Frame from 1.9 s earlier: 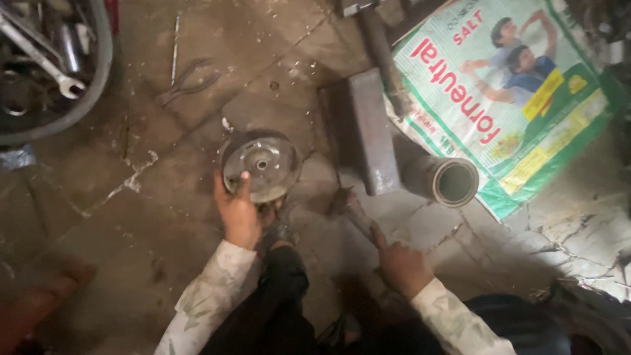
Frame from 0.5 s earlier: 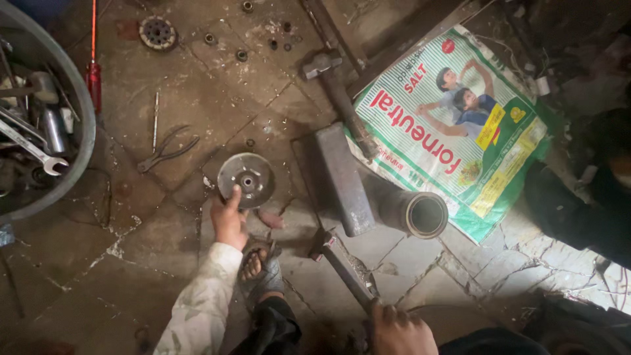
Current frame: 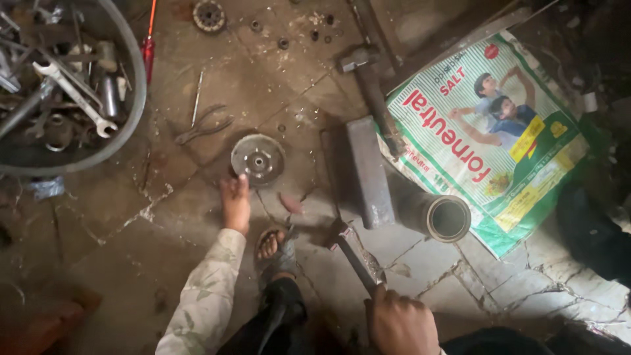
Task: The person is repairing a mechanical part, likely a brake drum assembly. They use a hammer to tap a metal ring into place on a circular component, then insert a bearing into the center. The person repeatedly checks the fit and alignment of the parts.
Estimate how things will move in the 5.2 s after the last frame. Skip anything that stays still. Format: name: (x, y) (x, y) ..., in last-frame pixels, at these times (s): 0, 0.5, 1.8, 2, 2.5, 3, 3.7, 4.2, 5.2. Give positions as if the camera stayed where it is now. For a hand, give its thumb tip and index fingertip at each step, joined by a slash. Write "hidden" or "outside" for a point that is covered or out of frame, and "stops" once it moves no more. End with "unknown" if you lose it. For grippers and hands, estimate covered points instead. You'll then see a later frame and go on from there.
small steel-handled hammer: (357, 262) (349, 259) (341, 259) (343, 239) (352, 244) (358, 248) (349, 232) (357, 232) (357, 232)
deep metal drum with rim holes: hidden hidden outside outside outside outside (270, 164) (310, 140) (305, 171)
left hand: (243, 169)/(235, 166) (182, 270)/(183, 216) (165, 197)/(179, 169) (39, 105)/(66, 89) (229, 18)/outside outside (260, 192)/(257, 185) (300, 168)/(293, 158) (296, 197)/(292, 189)
right hand: (369, 304)/(382, 285) (363, 285)/(368, 288) (367, 266)/(367, 260) (368, 259)/(370, 256) (382, 273)/(385, 268) (409, 292)/(403, 277) (398, 260)/(382, 238) (459, 249)/(456, 241) (429, 221)/(424, 209)

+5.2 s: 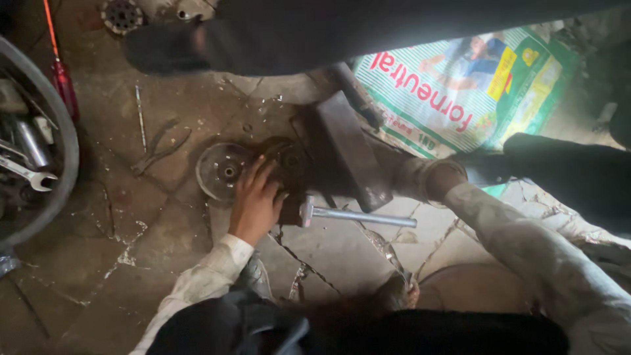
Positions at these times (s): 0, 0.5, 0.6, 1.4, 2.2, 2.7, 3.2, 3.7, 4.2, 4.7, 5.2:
deep metal drum with rim holes: (286, 166) (283, 167) (283, 167) (283, 167) (284, 168) (337, 189) (395, 184) (367, 167) (360, 158) (381, 181) (391, 199)
silver notched ring: hidden hidden hidden hidden (259, 148) (288, 153) (320, 158) (356, 164) (351, 158) (362, 177) hidden
small dark bearing: hidden hidden hidden hidden hidden (344, 206) (381, 219) (416, 232) (355, 241) (396, 248) (396, 248)
left hand: (284, 195)/(277, 188) (260, 212)/(265, 196) (251, 214)/(259, 195) (281, 165)/(281, 149) (262, 137)/(264, 128) (311, 142)/(311, 147) (370, 175)/(361, 165) (343, 158)/(340, 152) (338, 159)/(338, 152) (348, 182)/(347, 162) (366, 205)/(364, 189)
right hand: (421, 180)/(414, 169) (404, 174)/(398, 166) (402, 174)/(395, 166) (425, 189)/(421, 179) (280, 201)/(276, 188) (370, 229)/(366, 220) (388, 216)/(393, 183) (415, 243)/(409, 228) (353, 253)/(351, 240) (397, 209)/(399, 185) (384, 215)/(392, 186)

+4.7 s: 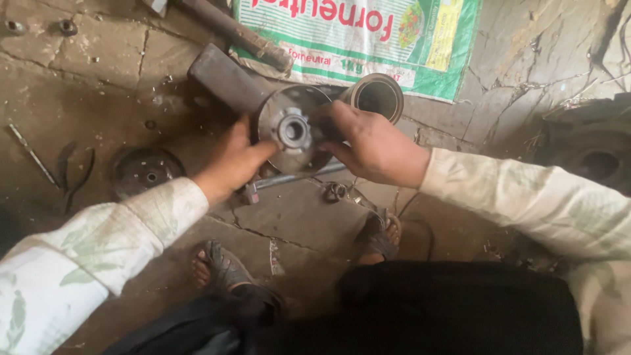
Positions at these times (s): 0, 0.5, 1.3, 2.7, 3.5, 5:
deep metal drum with rim holes: (298, 129) (312, 144) (283, 135) stops
small dark bearing: (336, 191) (336, 191) (334, 191) (333, 174) (353, 183) (343, 155)
left hand: (277, 141)/(273, 120) (295, 160)/(291, 143) (261, 137)/(245, 121) (323, 190)/(328, 155) (322, 177)/(320, 159) (277, 146)/(271, 138)
right hand: (327, 152)/(317, 126) (320, 162)/(315, 129) (363, 203)/(342, 196) (343, 189)/(341, 166) (355, 161)/(348, 153) (353, 152)/(345, 142)

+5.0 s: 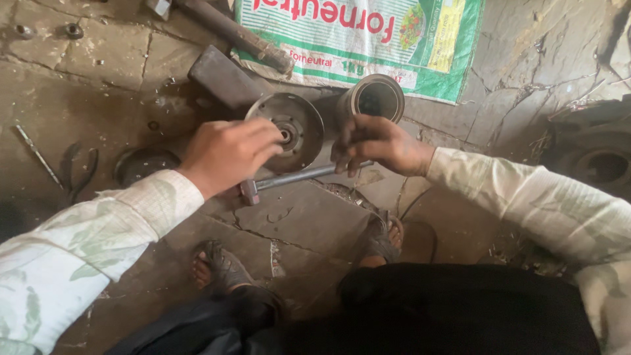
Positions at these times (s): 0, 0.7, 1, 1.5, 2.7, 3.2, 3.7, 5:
deep metal drum with rim holes: (285, 132) (289, 138) (298, 146) (304, 157) (307, 160) (305, 160) (302, 139) (301, 146)
thin brown metal ring: hidden (288, 136) (296, 143) (302, 152) (306, 152) (304, 153) (302, 134) (300, 140)
left hand: (277, 147)/(271, 139) (281, 139)/(251, 114) (287, 143)/(258, 118) (295, 151)/(269, 128) (302, 169)/(278, 146) (301, 170)/(271, 148) (301, 148)/(274, 123) (291, 146)/(278, 125)
right hand: (353, 153)/(345, 143) (301, 135)/(316, 128) (310, 143)/(331, 134) (312, 155)/(323, 133) (328, 156)/(333, 142) (316, 161)/(328, 139) (316, 130)/(334, 126) (311, 137)/(334, 139)

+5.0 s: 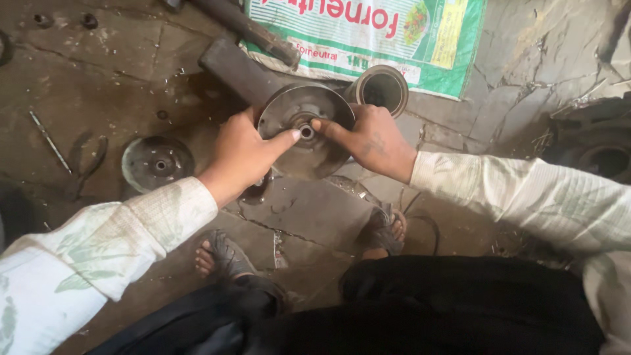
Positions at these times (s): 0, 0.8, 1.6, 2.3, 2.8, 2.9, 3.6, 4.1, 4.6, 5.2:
deep metal drum with rim holes: (307, 131) (283, 107) (314, 137) (307, 97) (293, 80) (296, 79) (299, 89) (303, 96) (310, 115) (313, 142)
small dark bearing: hidden (358, 112) (315, 141) (305, 100) (295, 85) (298, 84) hidden hidden hidden hidden
thin brown metal ring: (306, 128) (280, 111) hidden hidden hidden hidden hidden hidden hidden hidden
round metal cover plate with holes: hidden hidden hidden (284, 217) (287, 174) (289, 174) (306, 93) (305, 99) (312, 118) (313, 139)
left hand: (297, 133)/(284, 114) (269, 125)/(261, 109) (292, 151)/(290, 124) (284, 108)/(280, 97) (265, 92)/(270, 83) (266, 92)/(271, 82) (265, 98)/(271, 86) (276, 107)/(279, 95) (287, 130)/(286, 102) (306, 141)/(287, 128)
right hand: (316, 124)/(338, 129) (369, 128)/(352, 99) (322, 161)/(317, 125) (332, 219)/(302, 211) (311, 197)/(290, 141) (309, 199)/(292, 143) (314, 132)/(322, 59) (313, 140)/(320, 67) (335, 126)/(347, 63) (317, 151)/(337, 107)

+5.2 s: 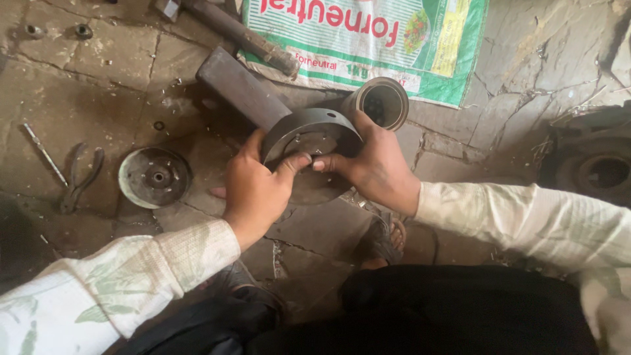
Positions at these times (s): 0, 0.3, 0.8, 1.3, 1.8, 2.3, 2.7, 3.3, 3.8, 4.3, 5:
deep metal drum with rim holes: (313, 156) (312, 152) (298, 200) (291, 197) (104, 135) (146, 137) (209, 172) (241, 165) (247, 164) (246, 168) (242, 144)
round metal cover plate with holes: (313, 153) (312, 151) (300, 201) (291, 196) (103, 136) (149, 136) (208, 179) (244, 171) (249, 171) (244, 175) (243, 148)
left hand: (305, 156)/(287, 141) (306, 152)/(284, 147) (298, 205)/(285, 181) (289, 203)/(270, 175) (111, 134)/(84, 109) (146, 140)/(128, 121) (196, 184)/(180, 139) (234, 182)/(226, 130) (237, 182)/(230, 127) (232, 185)/(230, 132) (235, 157)/(217, 109)
right hand: (316, 166)/(336, 120) (319, 159)/(334, 120) (310, 213)/(328, 171) (302, 217)/(320, 166) (203, 124)/(199, 104) (198, 106)/(196, 91) (211, 127)/(215, 127) (248, 122)/(253, 133) (250, 121)/(257, 130) (249, 126)/(254, 136) (296, 90)/(257, 92)

